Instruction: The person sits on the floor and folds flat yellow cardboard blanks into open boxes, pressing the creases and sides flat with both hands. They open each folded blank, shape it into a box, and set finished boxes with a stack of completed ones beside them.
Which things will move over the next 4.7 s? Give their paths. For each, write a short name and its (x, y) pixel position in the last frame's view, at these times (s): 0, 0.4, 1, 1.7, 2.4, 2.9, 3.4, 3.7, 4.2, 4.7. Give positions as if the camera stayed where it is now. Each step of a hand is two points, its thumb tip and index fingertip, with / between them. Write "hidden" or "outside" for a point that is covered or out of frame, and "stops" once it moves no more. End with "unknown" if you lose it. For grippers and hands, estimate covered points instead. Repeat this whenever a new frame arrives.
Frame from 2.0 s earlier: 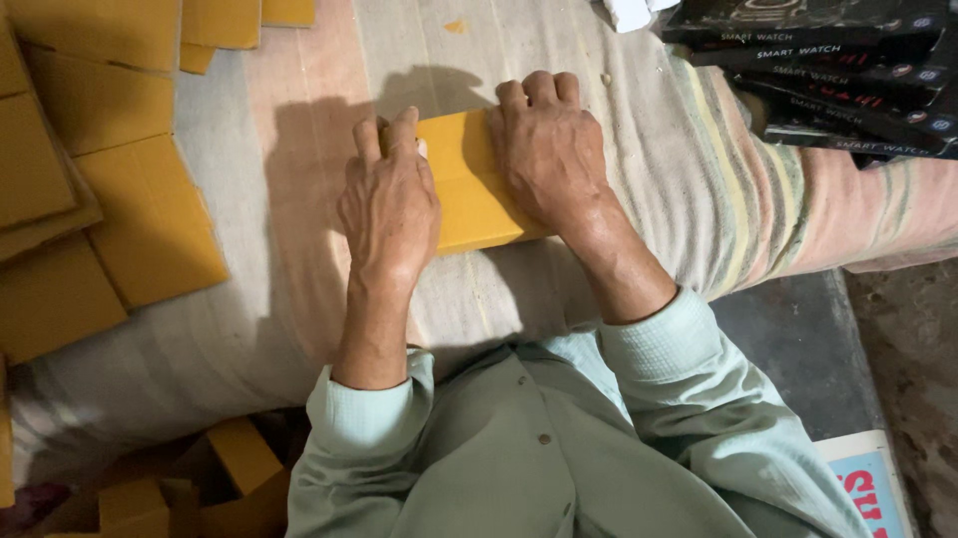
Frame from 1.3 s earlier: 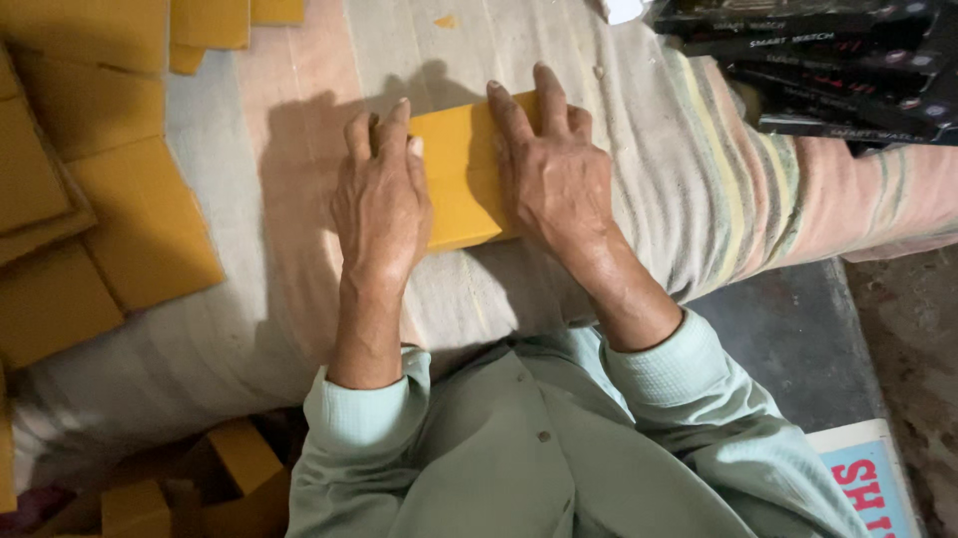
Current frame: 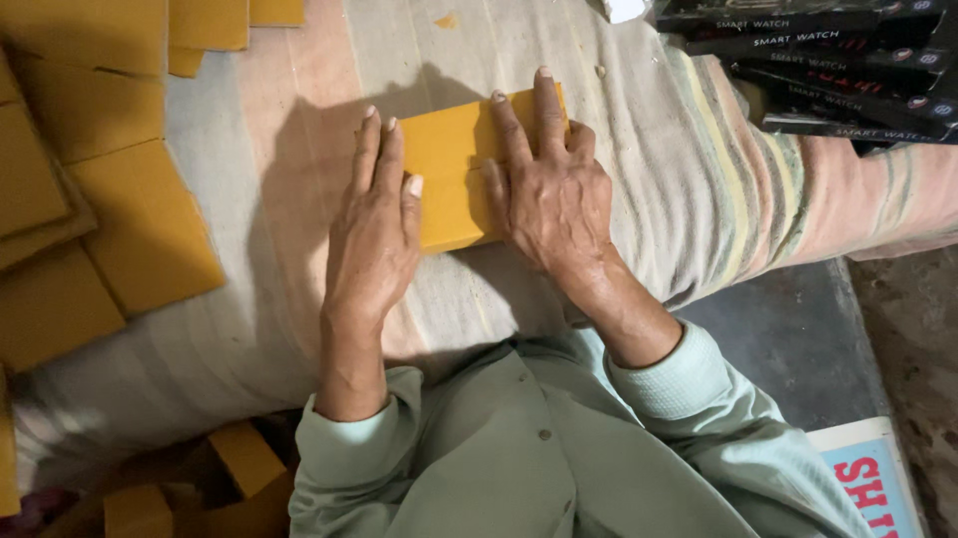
yellow cardboard box: (461, 172) (464, 170) (463, 172) (464, 168) (468, 169) (461, 170) (494, 172) (480, 184) stops
left hand: (415, 176)/(389, 119) (429, 183)/(383, 132) (411, 181)/(390, 123) (435, 178)/(399, 124) (426, 154)/(395, 109) (408, 180)/(390, 146) (394, 219)/(381, 166) (394, 251)/(374, 191) (440, 237)/(455, 213) (448, 207)/(371, 138)
right hand: (489, 168)/(503, 92) (468, 189)/(505, 102) (498, 163)/(502, 91) (483, 174)/(505, 99) (512, 141)/(520, 75) (538, 151)/(540, 120) (553, 288)/(526, 196) (573, 209)/(543, 131) (554, 185)/(542, 125) (560, 181)/(581, 98)

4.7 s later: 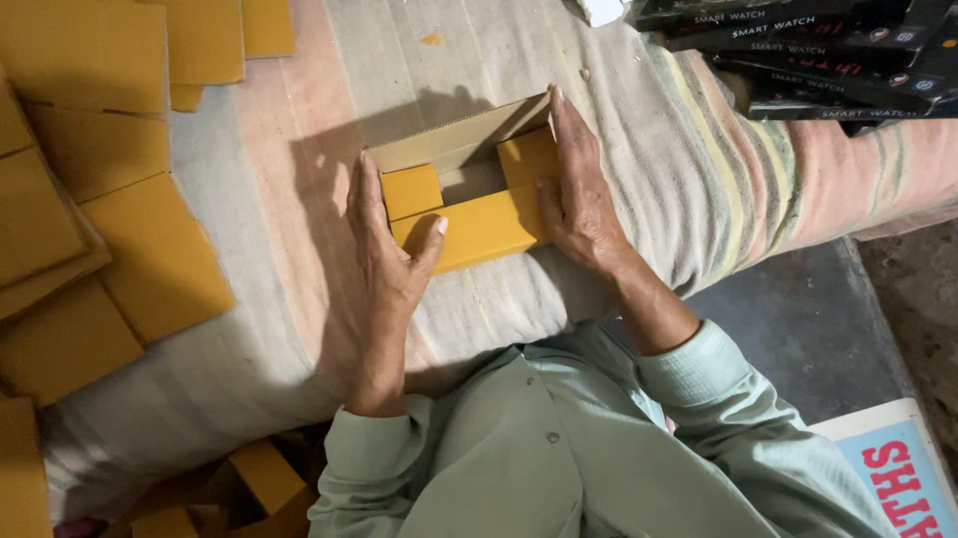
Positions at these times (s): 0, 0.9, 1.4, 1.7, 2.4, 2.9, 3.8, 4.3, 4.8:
yellow cardboard box: (469, 191) (487, 197) (465, 208) (476, 204) (485, 202) (470, 204) (470, 203) (466, 206) (463, 209)
left hand: (442, 218)/(361, 157) (379, 271)/(342, 184) (429, 227)/(400, 178) (504, 181)/(484, 129) (467, 162)/(429, 133) (404, 172)/(378, 147) (437, 162)/(429, 150) (441, 150)/(432, 160) (432, 147)/(424, 155)
right hand: (550, 184)/(561, 102) (372, 233)/(378, 165) (479, 175)/(500, 112) (505, 157)/(520, 105) (496, 156)/(514, 101) (514, 151)/(523, 98) (447, 170)/(443, 140) (482, 137)/(494, 123) (458, 153)/(474, 139)

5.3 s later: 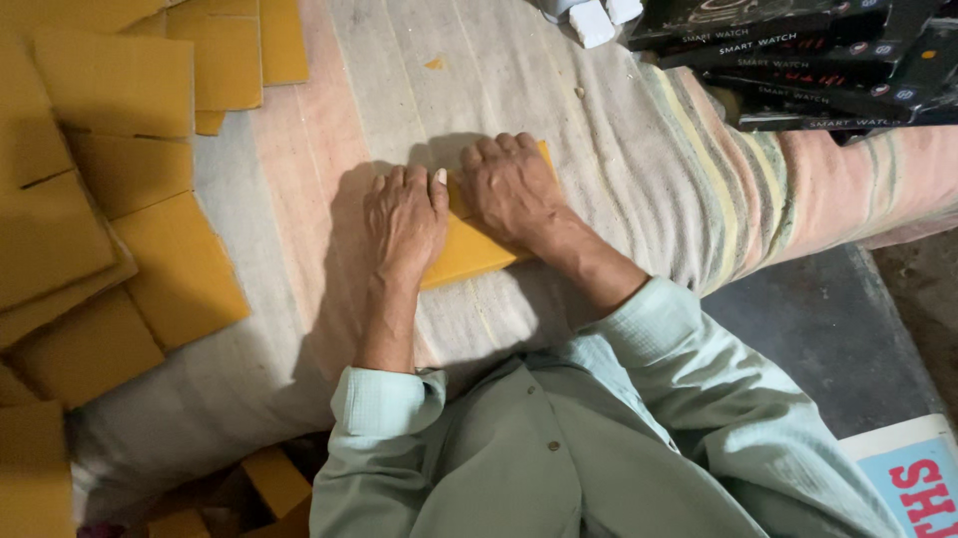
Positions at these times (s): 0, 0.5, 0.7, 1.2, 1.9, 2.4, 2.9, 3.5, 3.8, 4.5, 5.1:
left hand: (441, 164)/(426, 177) (461, 165)/(450, 170) (432, 171)/(423, 175) (446, 162)/(438, 171) (446, 159)/(434, 167) (434, 164)/(425, 170) (446, 159)/(434, 170) (450, 186)/(430, 151) (481, 250)/(461, 192) (454, 290)/(420, 217) (458, 289)/(418, 218)
right hand: (446, 176)/(468, 162) (457, 169)/(474, 163) (473, 160)/(480, 141) (448, 170)/(461, 153) (472, 154)/(484, 146) (471, 158)/(485, 154) (458, 160)/(479, 148) (465, 178)/(476, 134) (477, 223)/(485, 154) (517, 270)/(510, 185) (512, 272)/(519, 181)

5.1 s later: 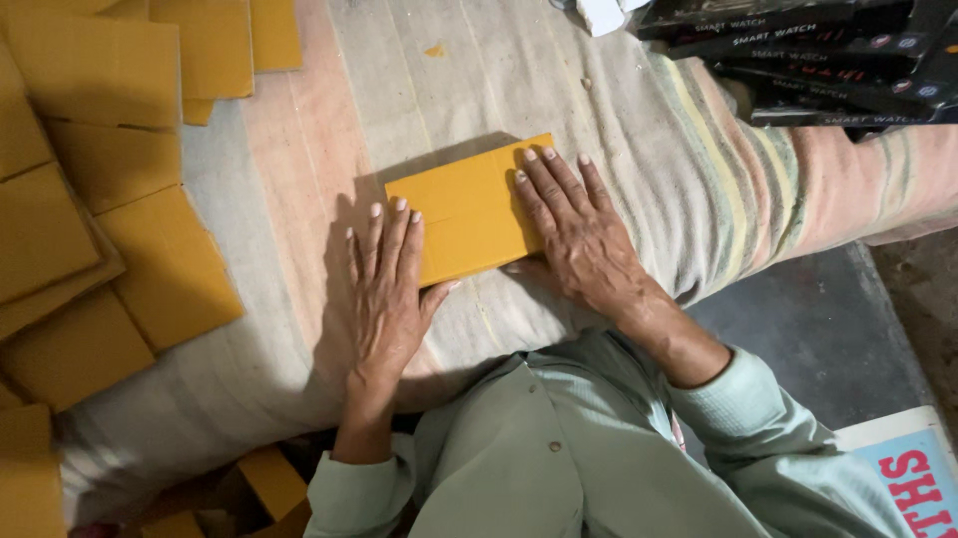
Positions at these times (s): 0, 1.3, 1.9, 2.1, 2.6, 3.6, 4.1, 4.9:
left hand: (457, 284)/(416, 211) (425, 282)/(418, 228) (437, 198)/(404, 154) (394, 213)/(353, 171) (418, 201)/(389, 163) (432, 178)/(414, 170) (445, 175)/(415, 175) (371, 228)/(349, 188)
right hand: (513, 268)/(521, 174) (523, 263)/(499, 196) (472, 184)/(479, 125) (515, 162)/(530, 104) (421, 196)/(423, 138) (461, 167)/(466, 114) (466, 164)/(480, 112) (542, 215)/(562, 145)

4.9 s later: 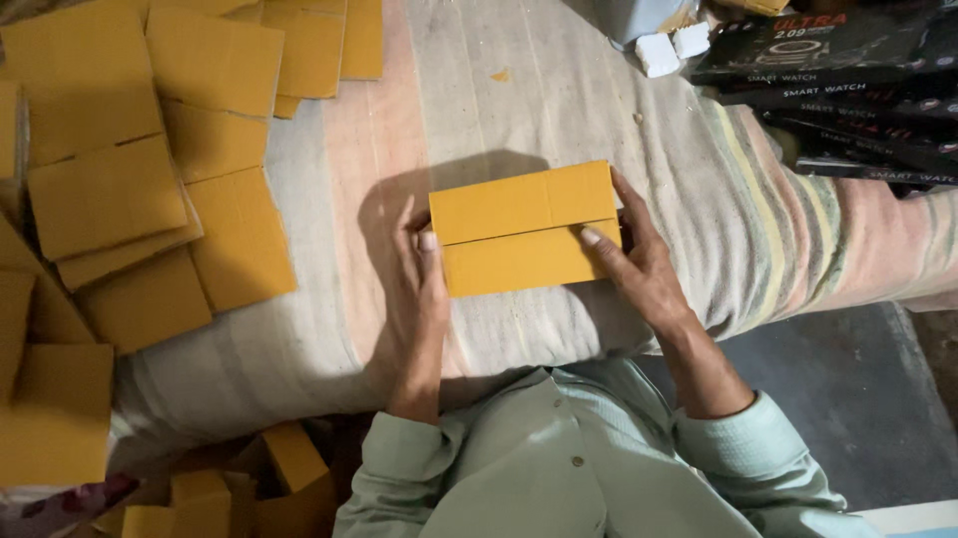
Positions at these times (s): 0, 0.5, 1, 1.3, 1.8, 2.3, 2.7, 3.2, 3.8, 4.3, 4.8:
yellow cardboard box: (525, 229) (268, 347) hidden hidden hidden hidden hidden hidden hidden hidden hidden
yellow cardboard box blank: (214, 97) (214, 97) (214, 97) (214, 96) (387, 150) (518, 205) (514, 182) (528, 172) (523, 191) (570, 184) (582, 181)
left hand: (431, 228)/(414, 191) (451, 216)/(449, 200) (338, 124)/(368, 117) (191, 78)/(270, 70) (399, 172)/(426, 191) (433, 227)/(411, 206) (388, 171)/(388, 161) (398, 217)/(408, 157) (479, 239)/(425, 175) (510, 266)/(446, 188) (584, 229)/(561, 145)
right hand: (588, 235)/(613, 174) (391, 328)/(428, 268) (516, 247)/(519, 203) (512, 257)/(516, 214) (591, 222)/(608, 164) (652, 209)/(673, 180) (628, 181)/(633, 152) (648, 175)/(637, 128) (560, 302)/(640, 183) (638, 248)/(682, 149) (675, 263)/(685, 160)

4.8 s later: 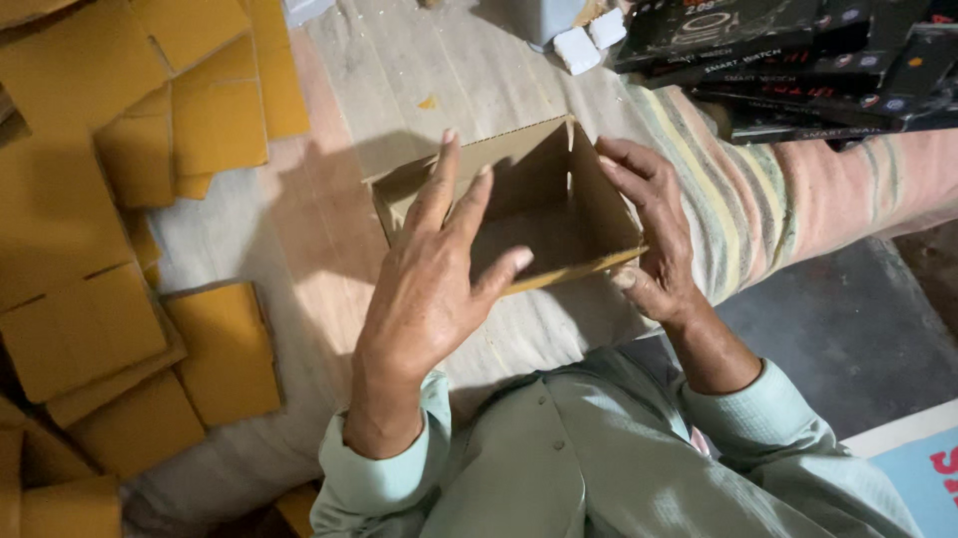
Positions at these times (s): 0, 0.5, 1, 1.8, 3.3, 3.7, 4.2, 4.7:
yellow cardboard box blank: (509, 206) (510, 214) (495, 214) (505, 225) (488, 238) (490, 240) (492, 236) (483, 239)
left hand: (522, 252)/(481, 173) (510, 254)/(481, 190) (461, 290)/(437, 240) (454, 252)/(436, 210) (444, 207)/(419, 176) (532, 198)/(510, 150) (493, 214)/(463, 167) (468, 216)/(437, 172)
right hand: (614, 275)/(605, 165) (570, 276)/(554, 230) (569, 274)/(551, 230) (568, 221)/(585, 150) (540, 222)/(537, 153) (544, 218)/(542, 152) (515, 218)/(512, 155) (501, 205)/(511, 140)

